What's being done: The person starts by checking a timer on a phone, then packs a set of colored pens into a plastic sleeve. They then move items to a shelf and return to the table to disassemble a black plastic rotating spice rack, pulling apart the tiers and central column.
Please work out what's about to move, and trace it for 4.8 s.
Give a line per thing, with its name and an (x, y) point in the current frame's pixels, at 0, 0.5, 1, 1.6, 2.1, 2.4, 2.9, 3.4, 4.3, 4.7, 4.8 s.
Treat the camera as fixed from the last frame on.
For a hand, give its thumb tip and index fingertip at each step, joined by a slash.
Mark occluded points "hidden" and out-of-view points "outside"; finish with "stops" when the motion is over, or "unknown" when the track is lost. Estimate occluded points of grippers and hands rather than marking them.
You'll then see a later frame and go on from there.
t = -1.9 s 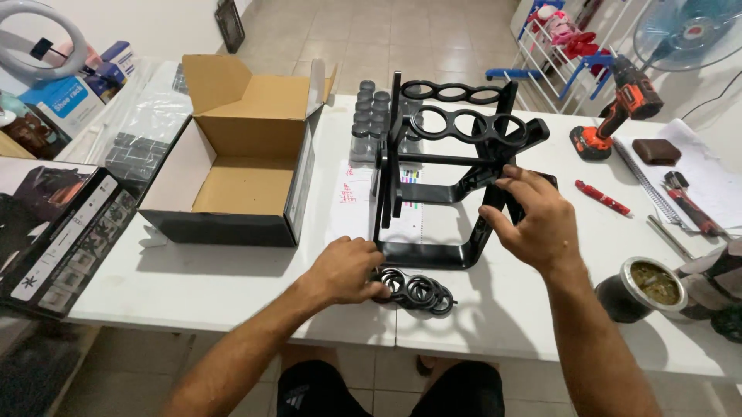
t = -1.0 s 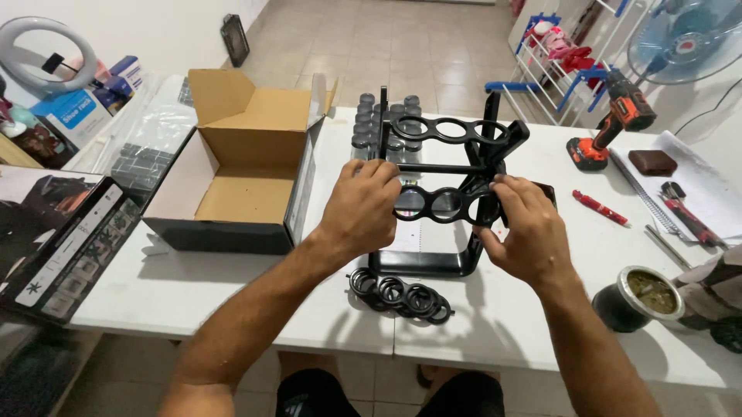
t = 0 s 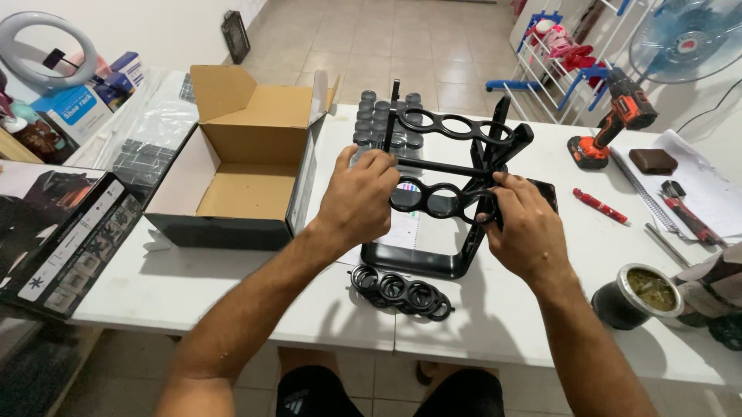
black spice rack stand: (434, 234) (430, 234) (425, 243) (423, 247) (424, 248) (422, 251) (423, 252) (423, 251) (422, 253) (434, 247) (445, 250)
black three-ring jar holder: (443, 202) (439, 200) (430, 200) (428, 200) (427, 201) (425, 203) (425, 204) (426, 203) (424, 204) (452, 212) (458, 215)
left hand: (375, 200)/(391, 184) (373, 198)/(388, 183) (378, 199)/(390, 186) (380, 203)/(391, 187) (386, 201)/(395, 179) (387, 203)/(394, 184) (389, 203)/(396, 187) (387, 203)/(396, 186) (387, 203)/(392, 186) (423, 240)/(432, 191) (447, 244)/(458, 194)
right hand: (478, 211)/(490, 193) (476, 210)/(488, 193) (413, 210)/(419, 175) (421, 207)/(429, 189) (392, 218)/(403, 170) (391, 217)/(409, 185) (388, 214)/(411, 186) (388, 216)/(412, 187) (402, 224)/(407, 167) (494, 237)/(508, 195) (494, 234)/(503, 196)

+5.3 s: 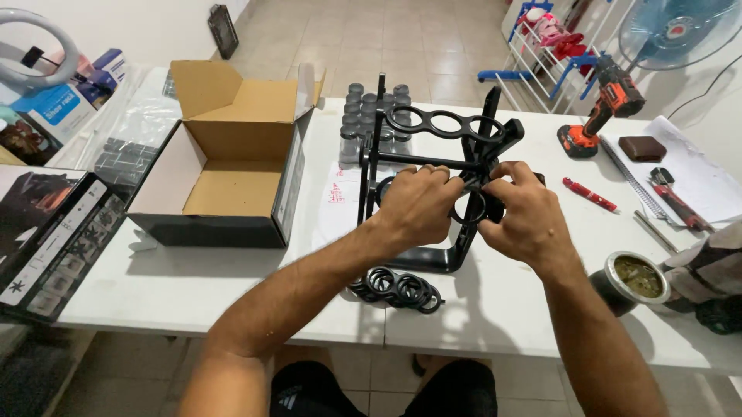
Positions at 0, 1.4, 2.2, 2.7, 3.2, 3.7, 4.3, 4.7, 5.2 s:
black spice rack stand: (429, 243) (412, 230) (419, 236) (420, 234) (421, 233) (414, 217) (414, 217) (401, 229) (402, 227)
black star wheel with axle: (374, 154) (374, 154) (372, 147) (368, 151) (368, 151) (368, 151) (368, 151) (360, 161) (371, 157)
black three-ring jar holder: (435, 202) (373, 278) (373, 278) (373, 278) (373, 278) hidden hidden hidden hidden
black three-ring jar holder: (445, 124) (445, 124) (434, 203) (438, 199) (439, 200) (436, 240) (386, 278) (379, 277) (379, 277)
left hand: (441, 213)/(449, 194) (342, 201)/(322, 218) (368, 206)/(381, 191) (401, 225)/(412, 175) (408, 213)/(419, 185) (432, 252)/(428, 219) (382, 283)/(370, 252) (352, 160)/(360, 142) (365, 156)/(369, 135)
right hand: (487, 220)/(482, 197) (505, 172)/(535, 116) (471, 213)/(471, 186) (479, 201)/(476, 181) (475, 215)/(483, 197) (469, 230)/(494, 162) (475, 229)/(495, 172) (461, 190)/(462, 174) (412, 161)/(415, 167)

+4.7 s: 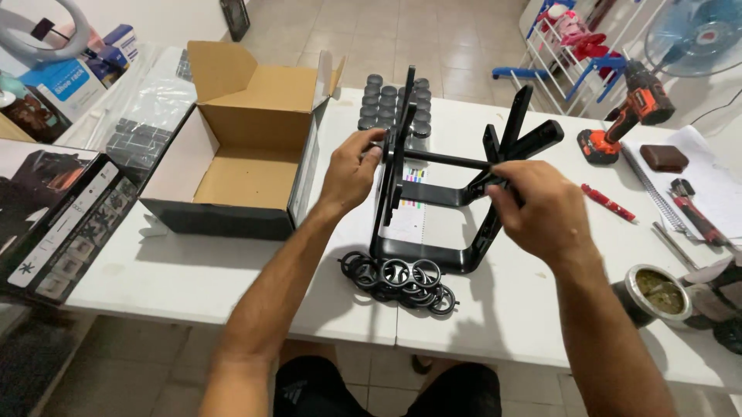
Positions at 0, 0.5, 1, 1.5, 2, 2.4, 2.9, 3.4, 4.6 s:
black spice rack stand: (438, 225) (433, 223) (438, 219) (442, 224) (445, 223) (446, 224) (445, 223) (450, 218) (468, 203)
black star-shaped wheel: (510, 160) (517, 160) (520, 156) (520, 162) (523, 160) (523, 158) (522, 156) (528, 163) (543, 189)
black star wheel with axle: (397, 152) (403, 148) (408, 146) (413, 151) (412, 152) (412, 153) (412, 152) (417, 150) (489, 112)
round black end cap: (380, 146) (391, 143) (392, 140) (383, 148) (373, 156) (366, 162) (361, 210) hidden hidden
left hand: (376, 150)/(385, 132) (388, 146)/(394, 126) (393, 143)/(397, 127) (399, 139)/(399, 141) (392, 128)/(392, 145) (361, 149)/(364, 157) (357, 214)/(353, 208) (412, 205)/(397, 145) (460, 128)/(444, 131)
right hand: (490, 188)/(492, 170) (437, 155)/(438, 161) (446, 164)/(444, 159) (435, 171)/(445, 155) (442, 166)/(445, 159) (451, 158)/(452, 156) (449, 159)/(449, 159) (587, 165)/(583, 166) (526, 205)/(575, 204)

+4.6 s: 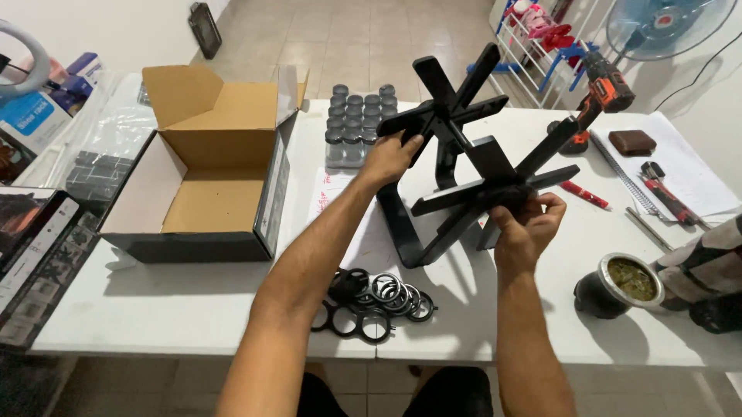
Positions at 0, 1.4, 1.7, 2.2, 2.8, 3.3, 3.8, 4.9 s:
black spice rack stand: (435, 208) (435, 210) (435, 210) (435, 210) (423, 230) (406, 255) (408, 254) (413, 250)
black star-shaped wheel: (504, 189) (477, 206) (477, 206) (477, 206) (428, 209) (364, 197) (370, 190) (380, 186)
black star wheel with axle: (444, 116) (460, 127) (460, 127) (460, 127) (469, 148) (480, 188) (489, 188) (496, 185)
stack of black ring holders: (373, 303) (375, 292) (362, 306) (247, 307) (194, 298) stops
round black end cap: (522, 199) (477, 213) (477, 213) (477, 213) (419, 218) (345, 196) (348, 192) (357, 184)
left hand: (420, 134)/(407, 137) (363, 325)/(380, 274) (372, 336)/(384, 292) (262, 327)/(279, 286) (248, 328)/(246, 275) (349, 209)/(344, 175) (352, 193)/(349, 171) (361, 184)/(359, 166)
right hand: (490, 206)/(538, 201) (409, 333)/(411, 296) (408, 329)/(409, 306) (400, 317)/(404, 301) (434, 291)/(457, 261) (400, 212)/(401, 194) (392, 190)/(400, 194) (405, 186)/(411, 185)

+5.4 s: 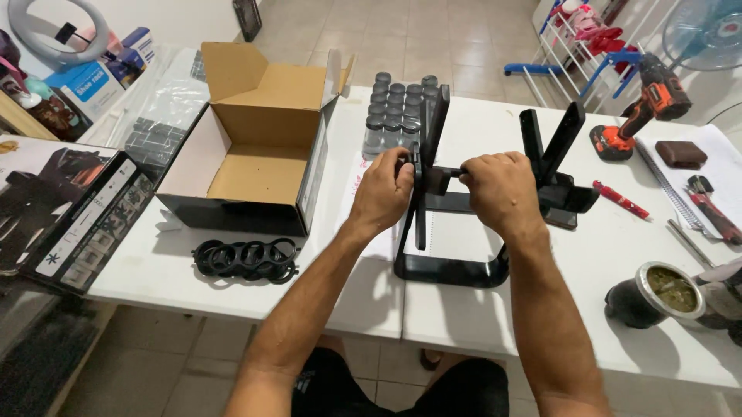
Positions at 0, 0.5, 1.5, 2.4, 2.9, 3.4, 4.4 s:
round black end cap: (409, 164) (410, 164) (375, 175) (366, 206) (366, 206) hidden hidden
left hand: (410, 164)/(409, 151) (415, 161)/(409, 160) (374, 171)/(369, 174) (430, 187)/(419, 152) (414, 182)/(404, 156) (430, 183)/(419, 141) (424, 191)/(430, 150)

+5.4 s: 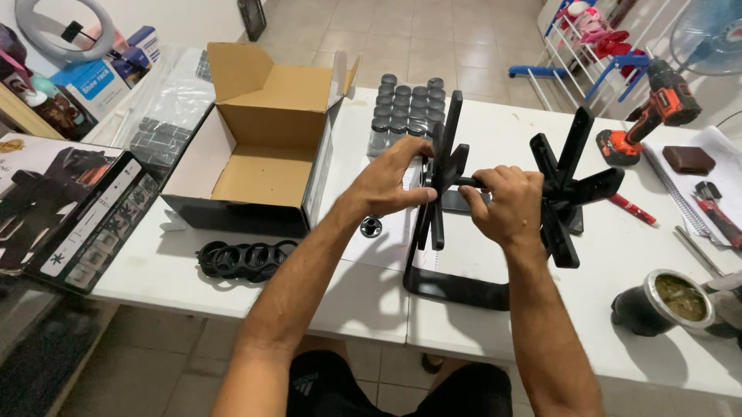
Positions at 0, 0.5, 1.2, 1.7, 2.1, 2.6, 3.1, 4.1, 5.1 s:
black star-shaped wheel: (443, 176) (449, 176) (453, 179) (455, 173) (456, 169) (453, 168) (428, 152) (399, 215) (394, 212)
black star wheel with axle: (560, 195) (562, 195) (568, 196) (568, 193) (566, 190) (567, 190) (574, 197) (546, 217) (535, 207)
left hand: (431, 198)/(434, 155) (440, 213)/(442, 159) (430, 205)/(439, 161) (433, 207)/(438, 160) (465, 212)/(461, 109) (469, 188)/(462, 96) (432, 144)/(430, 75) (409, 233)/(424, 181) (433, 243)/(434, 181)
right hand: (461, 186)/(473, 181) (469, 187)/(476, 178) (468, 186)/(483, 189) (468, 181)/(488, 189) (461, 177)/(481, 180) (461, 179)/(481, 182) (484, 176)/(495, 180) (454, 203)/(458, 197) (443, 221)/(458, 178)

